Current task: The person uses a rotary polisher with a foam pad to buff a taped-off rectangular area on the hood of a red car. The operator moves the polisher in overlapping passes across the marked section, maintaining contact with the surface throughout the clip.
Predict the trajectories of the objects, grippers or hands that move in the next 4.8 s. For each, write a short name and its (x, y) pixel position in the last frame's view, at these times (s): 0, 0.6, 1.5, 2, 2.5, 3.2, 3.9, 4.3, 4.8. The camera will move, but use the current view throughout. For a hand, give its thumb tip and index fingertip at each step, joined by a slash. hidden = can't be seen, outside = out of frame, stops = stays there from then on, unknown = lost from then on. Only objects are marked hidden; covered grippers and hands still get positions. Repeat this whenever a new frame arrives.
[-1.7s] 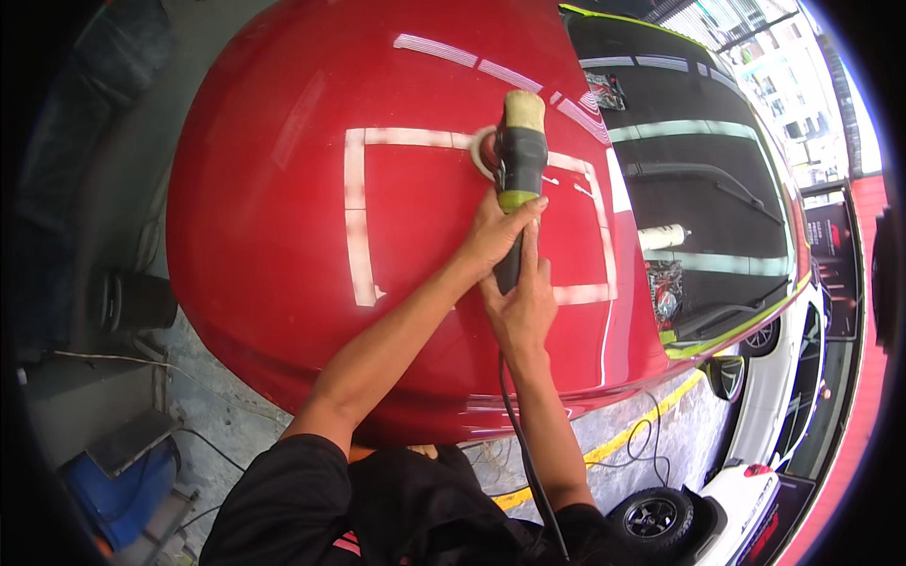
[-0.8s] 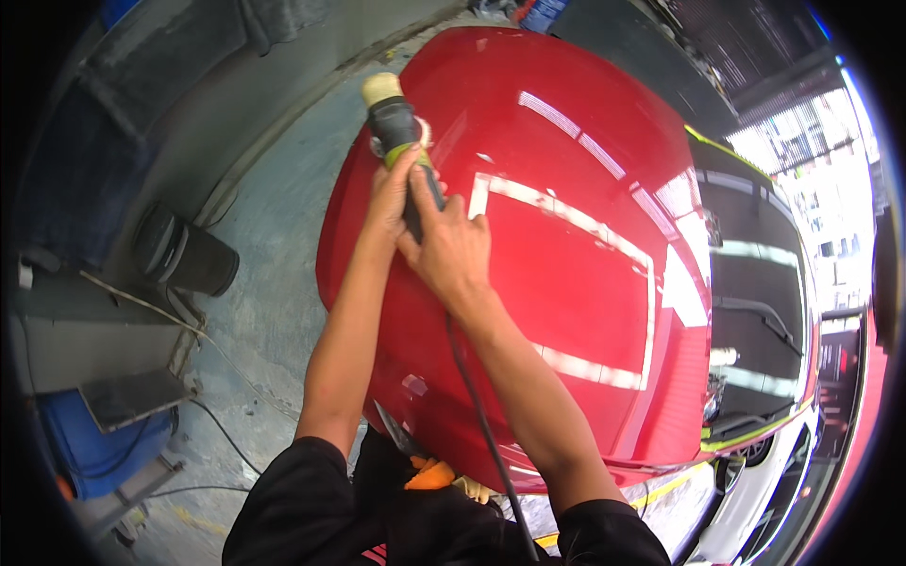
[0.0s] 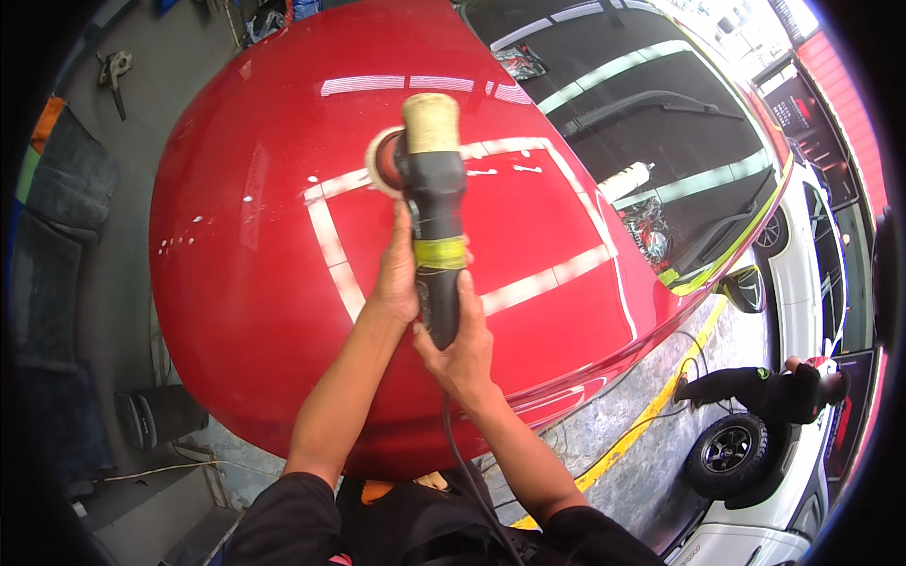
black and green corded rotary polisher: (436, 215) (600, 186) (532, 174) (408, 186) (509, 179) (289, 208) (145, 263) (148, 272) (162, 218)
left hand: (388, 201)/(450, 217) (626, 199)/(603, 187) (556, 186)/(543, 183) (424, 196)/(421, 187) (529, 191)/(517, 179) (300, 213)/(310, 204) (146, 250)/(159, 249) (139, 255)/(158, 255) (166, 206)/(176, 203)
right hand: (418, 328)/(469, 268) (588, 247)/(616, 214) (527, 240)/(560, 193) (405, 268)/(445, 199) (507, 250)/(539, 197) (299, 286)/(324, 210) (169, 279)/(158, 241) (171, 274)/(150, 246) (184, 248)/(176, 199)

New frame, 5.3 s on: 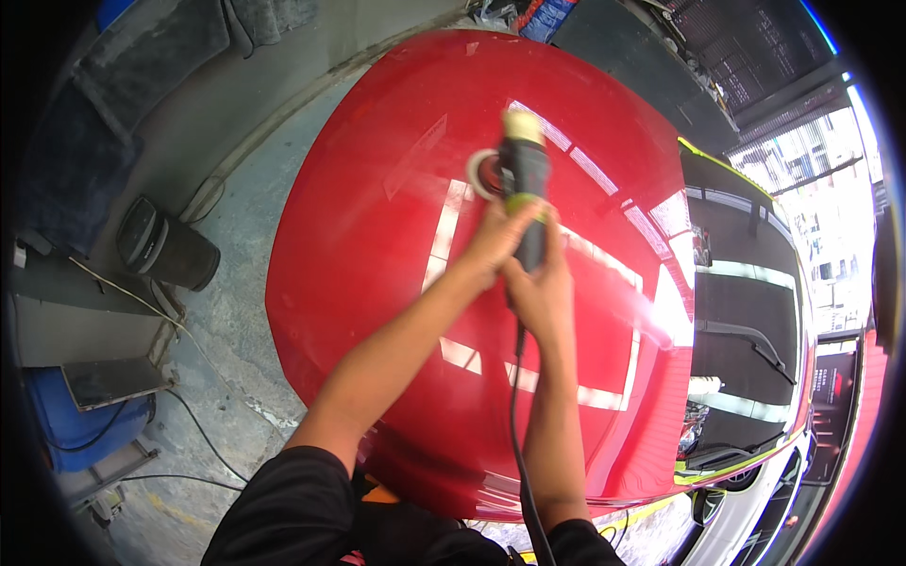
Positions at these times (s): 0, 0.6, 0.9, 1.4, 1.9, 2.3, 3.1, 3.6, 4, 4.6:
black and green corded rotary polisher: (524, 184) (429, 164) (409, 156) (627, 273) (495, 201) (394, 174) (649, 342) (519, 265) (553, 293) (509, 268)
left hand: (540, 202)/(535, 199) (428, 171)/(437, 177) (401, 166)/(412, 172) (636, 290)/(622, 279) (499, 210)/(501, 209) (384, 185)/(400, 195) (657, 363)/(645, 341) (519, 280)/(517, 272) (551, 309)/(548, 297) (491, 279)/(495, 279)
right hand: (508, 259)/(554, 208) (405, 247)/(457, 186) (388, 231)/(434, 186) (600, 327)/(626, 311) (465, 269)/(514, 237) (373, 258)/(420, 211) (623, 397)/(642, 376) (488, 347)/(535, 302) (519, 375)/(558, 333) (478, 358)/(534, 309)

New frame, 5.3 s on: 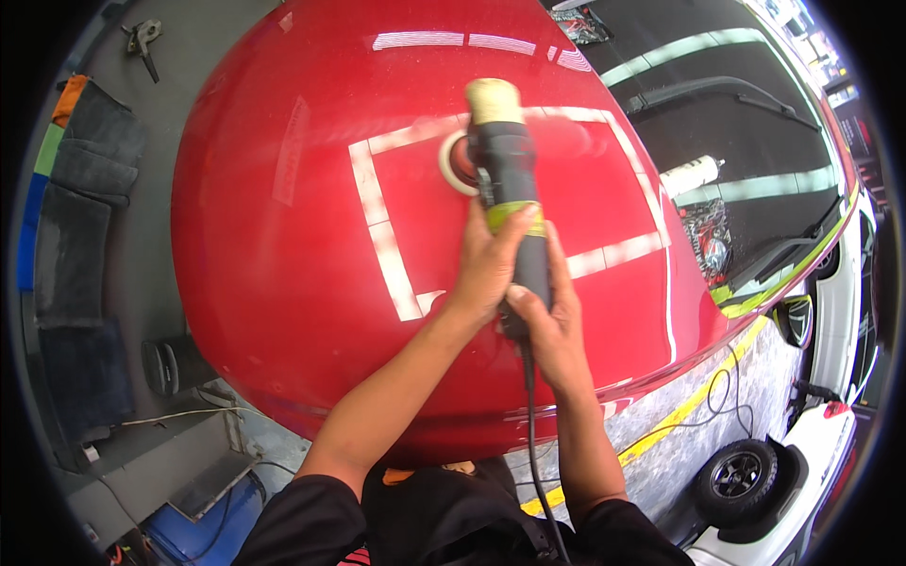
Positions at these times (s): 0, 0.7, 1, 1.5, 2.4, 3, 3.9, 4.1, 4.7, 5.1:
black and green corded rotary polisher: (508, 190) (595, 177) (503, 184) (320, 206) (623, 197) (494, 211) (554, 161) (636, 155) (521, 101) (621, 84)
left hand: (529, 205)/(516, 192) (617, 196)/(599, 180) (521, 202)/(513, 191) (325, 226)/(338, 216) (645, 218)/(625, 198) (511, 231)/(505, 218) (572, 175)/(562, 168) (650, 169)/(636, 161) (534, 108)/(530, 108) (624, 89)/(622, 100)
right hand: (513, 292)/(541, 232) (590, 265)/(615, 222) (500, 281)/(542, 221) (346, 305)/(370, 223) (617, 280)/(642, 244) (488, 313)/(536, 249) (553, 247)/(585, 203) (628, 220)/(652, 197) (533, 172)/(560, 132) (611, 124)/(637, 112)

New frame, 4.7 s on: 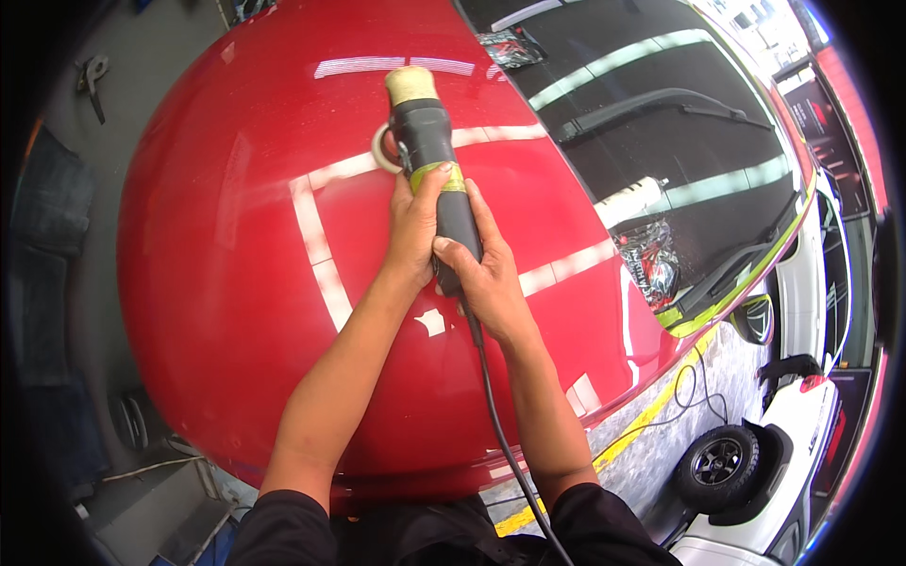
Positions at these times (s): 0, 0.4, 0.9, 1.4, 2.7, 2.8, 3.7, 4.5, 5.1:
black and green corded rotary polisher: (430, 157) (547, 118) (572, 166) (336, 138) (370, 170) (429, 164) (433, 203) (514, 188) (232, 216)
left hand: (444, 164)/(443, 160) (551, 122)/(550, 133) (580, 175)/(574, 178) (333, 141)/(351, 149) (378, 178)/(382, 171) (441, 172)/(437, 166) (449, 217)/(443, 209) (540, 201)/(524, 190) (234, 222)/(256, 216)
right hand: (442, 240)/(476, 184) (533, 169)/(566, 146) (547, 221)/(580, 206) (338, 209)/(374, 158) (397, 241)/(416, 197) (456, 235)/(469, 194) (447, 287)/(470, 238) (530, 261)/(545, 226) (259, 281)/(283, 226)

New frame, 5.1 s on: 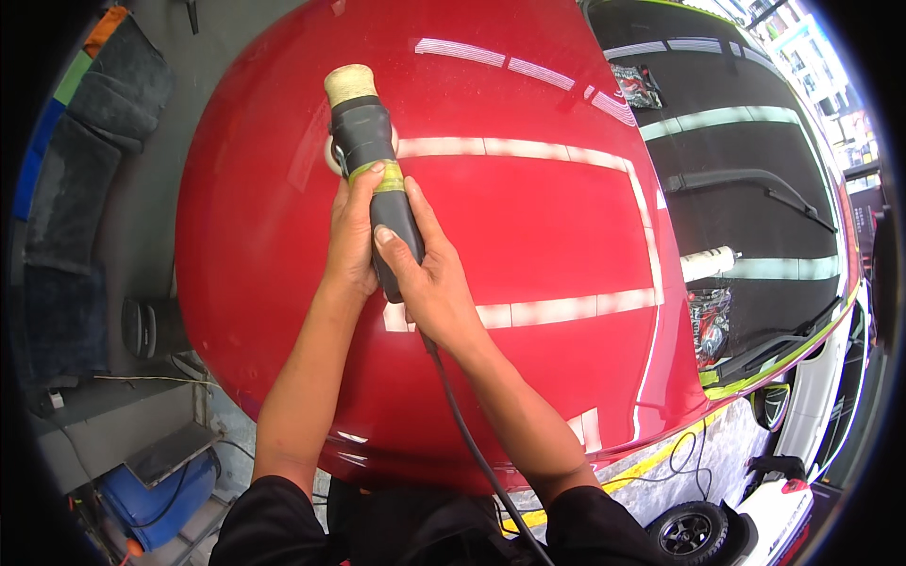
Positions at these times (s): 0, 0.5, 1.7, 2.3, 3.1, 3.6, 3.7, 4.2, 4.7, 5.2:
black and green corded rotary polisher: (371, 157) (510, 132) (384, 109) (497, 111) (295, 161) (553, 191) (568, 197) (358, 193) (606, 233) (562, 224)
left hand: (373, 164)/(391, 167) (531, 146)/(522, 142) (396, 111)/(407, 116) (521, 122)/(516, 121) (303, 171)/(320, 171) (578, 214)/(562, 196) (594, 224)/(576, 207) (370, 210)/(375, 199) (628, 253)/(611, 231) (586, 249)/(570, 225)
right hand: (389, 233)/(420, 186) (503, 200)/(534, 178) (371, 181)/(419, 138) (500, 184)/(534, 152) (308, 248)/(346, 188) (546, 285)/(579, 244) (557, 289)/(589, 250) (368, 300)/(411, 233) (596, 322)/(624, 279) (549, 322)/(584, 274)

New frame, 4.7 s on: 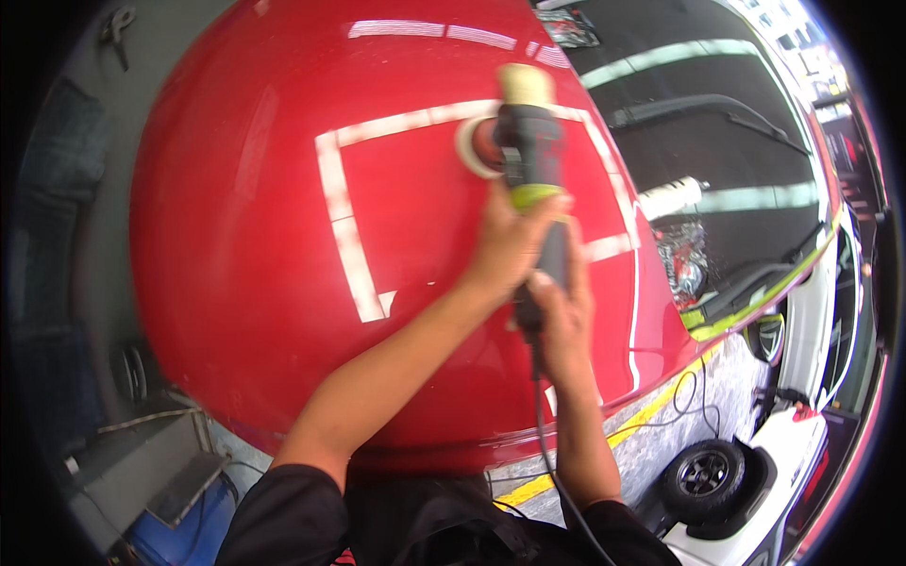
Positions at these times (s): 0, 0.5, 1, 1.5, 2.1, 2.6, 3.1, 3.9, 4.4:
black and green corded rotary polisher: (532, 175) (477, 176) (278, 228) (469, 220) (460, 256) (482, 275) (500, 277) (576, 272) (365, 287)
left hand: (561, 193)/(540, 174) (505, 197)/(490, 175) (286, 245)/(299, 228) (500, 245)/(481, 217) (486, 287)/(470, 256) (510, 303)/(489, 268) (525, 306)/(507, 275) (597, 305)/(576, 271) (372, 313)/(384, 295)
right hand: (536, 277)/(566, 223) (481, 285)/(516, 225) (303, 340)/(337, 259) (473, 337)/(513, 271) (455, 369)/(497, 303) (481, 386)/(520, 320) (490, 385)/(533, 320) (554, 372)/(590, 323) (382, 408)/(416, 320)

